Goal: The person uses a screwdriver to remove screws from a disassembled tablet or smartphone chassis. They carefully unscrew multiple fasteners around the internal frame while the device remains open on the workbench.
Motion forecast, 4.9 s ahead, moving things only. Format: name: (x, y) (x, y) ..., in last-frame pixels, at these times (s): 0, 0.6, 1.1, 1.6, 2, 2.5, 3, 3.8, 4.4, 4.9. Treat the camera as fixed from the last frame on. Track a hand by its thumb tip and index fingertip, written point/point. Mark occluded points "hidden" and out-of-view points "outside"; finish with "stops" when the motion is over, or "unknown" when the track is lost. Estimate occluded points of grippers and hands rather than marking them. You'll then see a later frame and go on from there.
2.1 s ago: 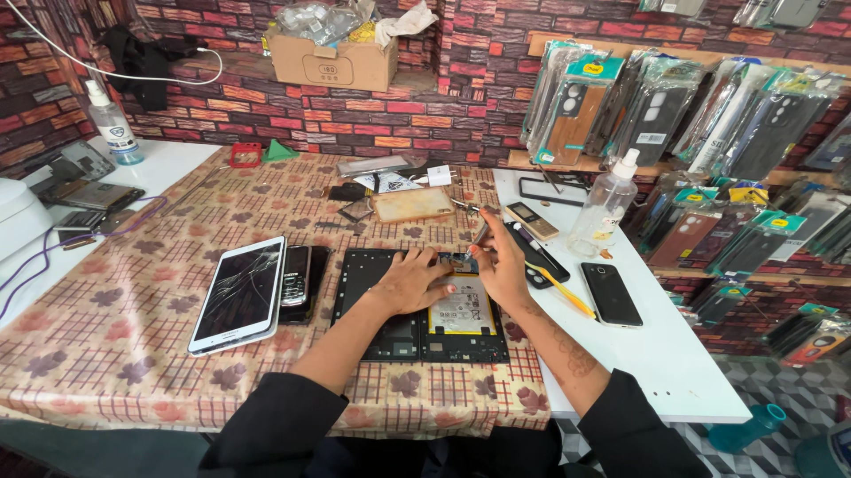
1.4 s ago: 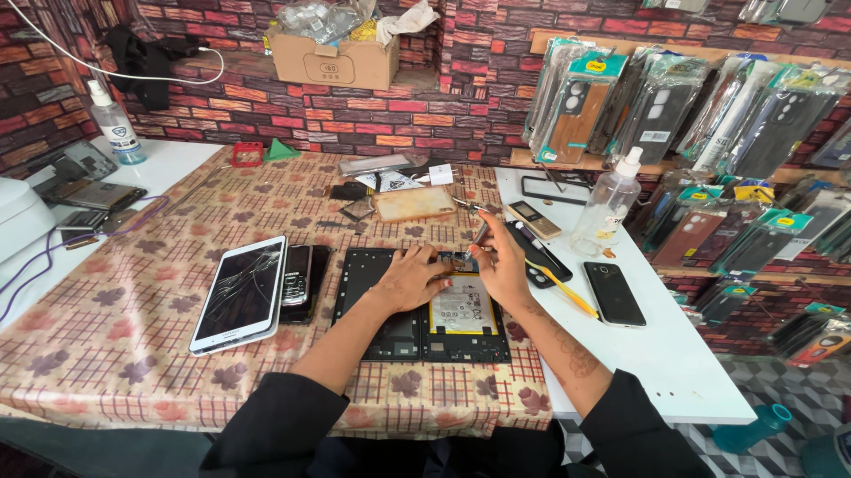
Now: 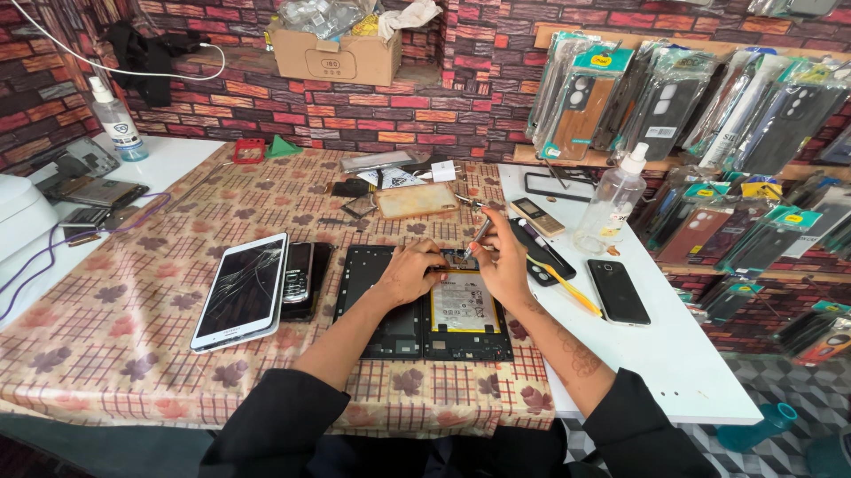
small silver precision screwdriver: (479, 236) (474, 238) (464, 238) (457, 223) (467, 221) (459, 222) (462, 222) stops
left hand: (444, 278)/(445, 269) (445, 276)/(444, 271) (395, 251)/(398, 250) (394, 257)/(401, 258) (400, 258)/(402, 255) (400, 257)/(404, 255) (401, 258)/(405, 256) (389, 263)/(403, 249) (392, 267)/(413, 249) (394, 259)/(402, 255)
right hand: (471, 244)/(483, 210) (467, 247)/(483, 207) (465, 250)/(462, 212) (453, 224)/(460, 190) (463, 223)/(475, 188) (456, 226)/(463, 193) (466, 226)/(469, 196) (470, 225)/(482, 196) stops

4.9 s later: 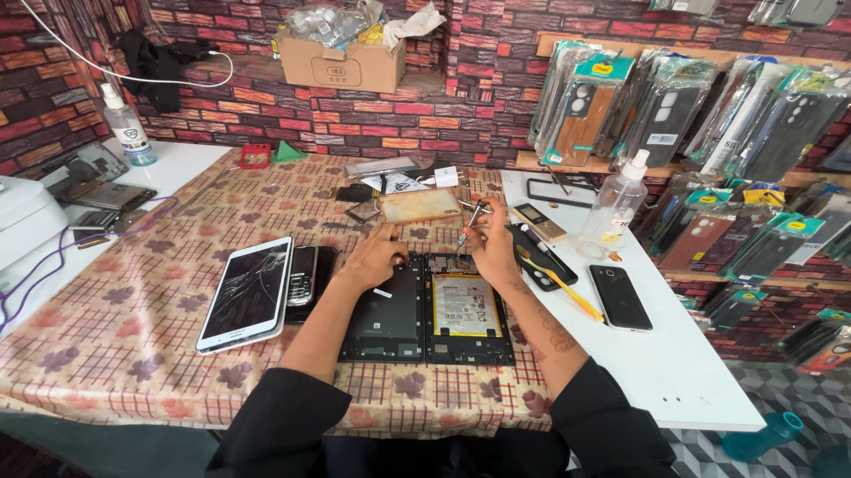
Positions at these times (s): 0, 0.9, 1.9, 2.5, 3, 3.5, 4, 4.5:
right hand: (468, 229)/(483, 200) (463, 234)/(466, 203) (467, 232)/(474, 204) (466, 233)/(477, 200) (462, 236)/(470, 201) stops

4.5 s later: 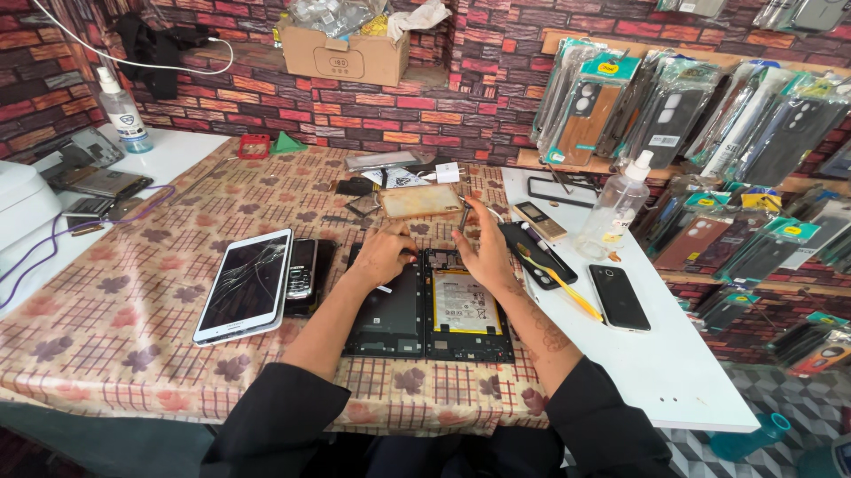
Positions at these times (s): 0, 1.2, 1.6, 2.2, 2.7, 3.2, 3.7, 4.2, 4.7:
small silver precision screwdriver: (461, 224) (467, 226) (467, 226) (466, 226) (433, 239) (435, 239) (469, 227) (460, 231) (459, 230)
right hand: (458, 231)/(470, 200) (471, 235)/(475, 198) (471, 234)/(474, 199) (471, 234)/(477, 196) (430, 249)/(442, 216) (430, 249)/(443, 216) (467, 230)/(485, 198) (459, 239)/(473, 204) (457, 239)/(471, 204)

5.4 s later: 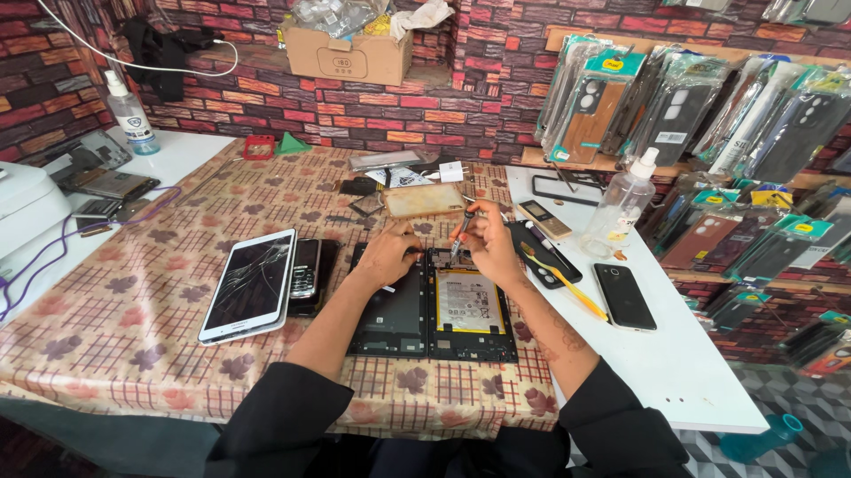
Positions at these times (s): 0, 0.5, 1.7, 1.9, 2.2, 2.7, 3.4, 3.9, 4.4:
left hand: (417, 257)/(418, 249) (417, 257)/(417, 251) (412, 257)/(418, 251) (413, 258)/(419, 252) (414, 259)/(421, 252) (416, 259)/(421, 252) (417, 261)/(420, 256) (442, 299)/(430, 232) (441, 309)/(430, 237)

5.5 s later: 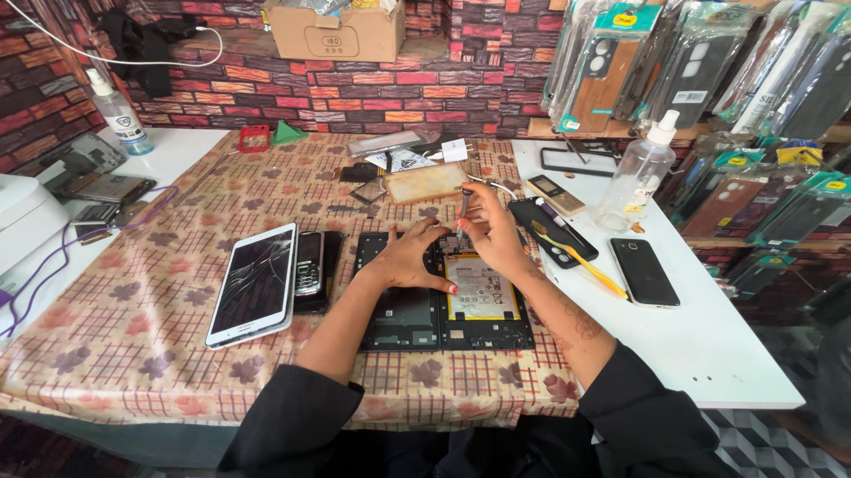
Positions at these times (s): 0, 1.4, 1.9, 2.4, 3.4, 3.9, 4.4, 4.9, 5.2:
left hand: (452, 294)/(445, 228) (411, 257)/(442, 255) (414, 255)/(445, 253) (426, 253)/(446, 245) (445, 262)/(447, 247) (441, 266)/(440, 250) (441, 265)/(441, 251) (429, 254)/(431, 245) (408, 245)/(414, 240)
right hand: (459, 222)/(465, 185) (456, 224)/(462, 188) (453, 226)/(456, 187) (455, 224)/(458, 188) (451, 224)/(448, 194) (452, 223)/(460, 192) (452, 221)/(460, 190) (454, 215)/(467, 187) (449, 222)/(459, 195)

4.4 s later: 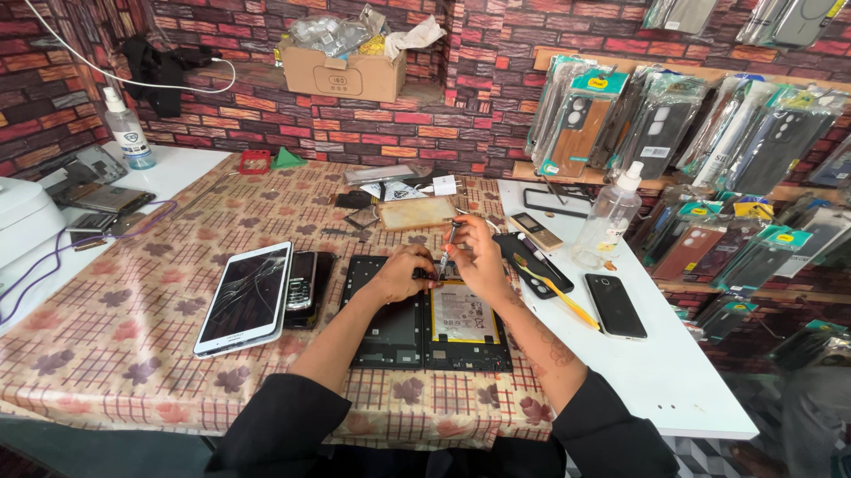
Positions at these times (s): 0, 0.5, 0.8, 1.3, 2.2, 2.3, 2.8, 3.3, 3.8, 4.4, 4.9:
left hand: (433, 289)/(434, 276) (422, 279)/(424, 271) (402, 270)/(408, 265) (395, 269)/(401, 264) (398, 273)/(408, 269) (397, 274)/(408, 268) (404, 276)/(408, 266) (407, 275)/(405, 266) (406, 271)/(402, 266) (410, 273)/(405, 267) (412, 271)/(410, 265)
right hand: (446, 248)/(455, 220) (448, 242)/(461, 217) (443, 248)/(453, 224) (443, 250)/(453, 226) (426, 253)/(434, 223) (432, 254)/(431, 225) (434, 252)/(441, 222) (427, 255)/(433, 224) (430, 254)/(436, 223) (436, 253)/(439, 217) (432, 251)/(431, 222)

